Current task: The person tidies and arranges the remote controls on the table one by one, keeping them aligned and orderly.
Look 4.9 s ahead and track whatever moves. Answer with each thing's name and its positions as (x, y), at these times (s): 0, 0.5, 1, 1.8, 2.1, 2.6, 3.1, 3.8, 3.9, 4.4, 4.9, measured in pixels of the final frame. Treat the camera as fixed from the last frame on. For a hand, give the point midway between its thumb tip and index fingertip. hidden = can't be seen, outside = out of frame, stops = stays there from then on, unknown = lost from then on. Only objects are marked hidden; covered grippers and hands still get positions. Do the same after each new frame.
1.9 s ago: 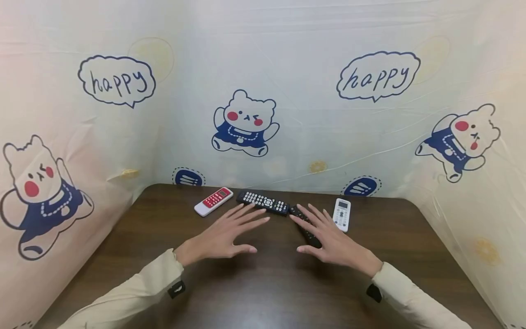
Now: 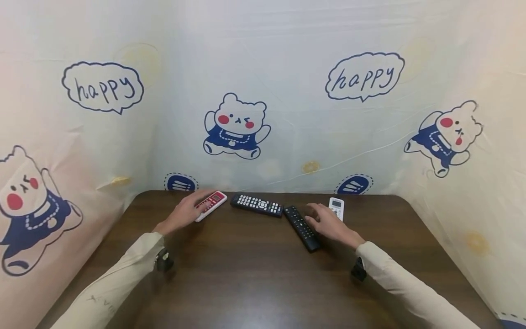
slim black remote control: (302, 228) (302, 228) (304, 227) (302, 228) (304, 228) (301, 230) (295, 237) (286, 249) (284, 251) (279, 249) (281, 248)
right hand: (298, 213) (298, 219) (299, 220) (298, 223) (299, 223) (298, 221) (292, 228) (282, 238) (281, 239) (277, 237) (277, 237)

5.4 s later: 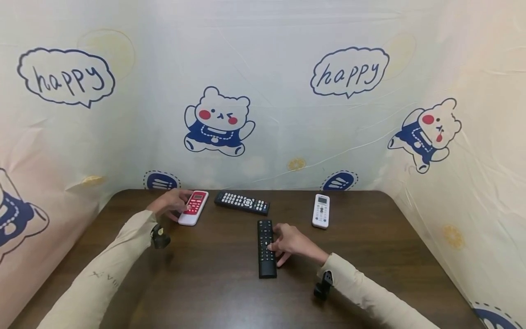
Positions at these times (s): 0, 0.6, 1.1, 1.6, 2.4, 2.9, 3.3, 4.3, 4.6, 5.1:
right hand: (262, 240) (266, 239) (276, 229) (285, 218) (306, 208) (316, 206) stops

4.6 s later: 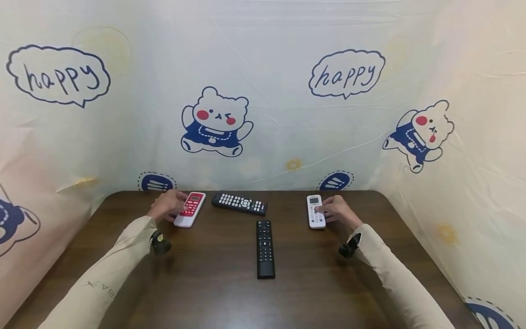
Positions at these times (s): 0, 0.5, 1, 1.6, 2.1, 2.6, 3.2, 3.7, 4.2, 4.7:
white remote control: (316, 211) (316, 210) (318, 203) (310, 205) (309, 216) (305, 226) (296, 235) (291, 240) stops
right hand: (312, 208) (315, 206) (316, 200) (309, 197) (308, 205) (303, 214) (293, 224) (287, 229) stops

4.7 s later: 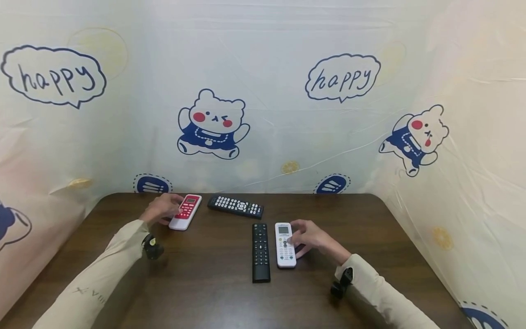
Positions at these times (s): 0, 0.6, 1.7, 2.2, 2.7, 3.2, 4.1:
left hand: (171, 207) (171, 207) (173, 202) (185, 192) (202, 192) (223, 197) (231, 205)

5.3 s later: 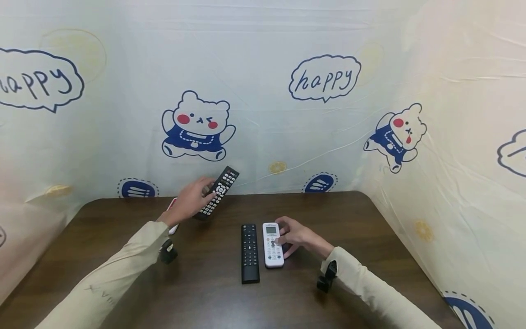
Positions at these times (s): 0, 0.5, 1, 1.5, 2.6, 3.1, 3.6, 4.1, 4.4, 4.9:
black remote with white buttons: (218, 193) (209, 200) (211, 213) (215, 226) (222, 245) stops
left hand: (206, 188) (198, 194) (198, 203) (202, 216) (210, 234) (212, 235) (211, 233) (212, 233) (212, 233) (196, 210)

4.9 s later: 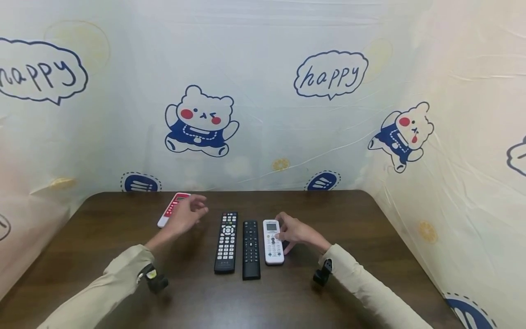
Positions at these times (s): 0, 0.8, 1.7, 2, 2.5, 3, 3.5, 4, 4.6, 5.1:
red and white remote control: (173, 209) (173, 209) (175, 211) (175, 210) (176, 212) (179, 211) (181, 215) (184, 215) (193, 214) (194, 218)
left hand: (198, 206) (168, 201) (161, 204) (164, 208) (165, 210) (164, 212) (164, 212) (169, 212) (179, 209) (181, 211)

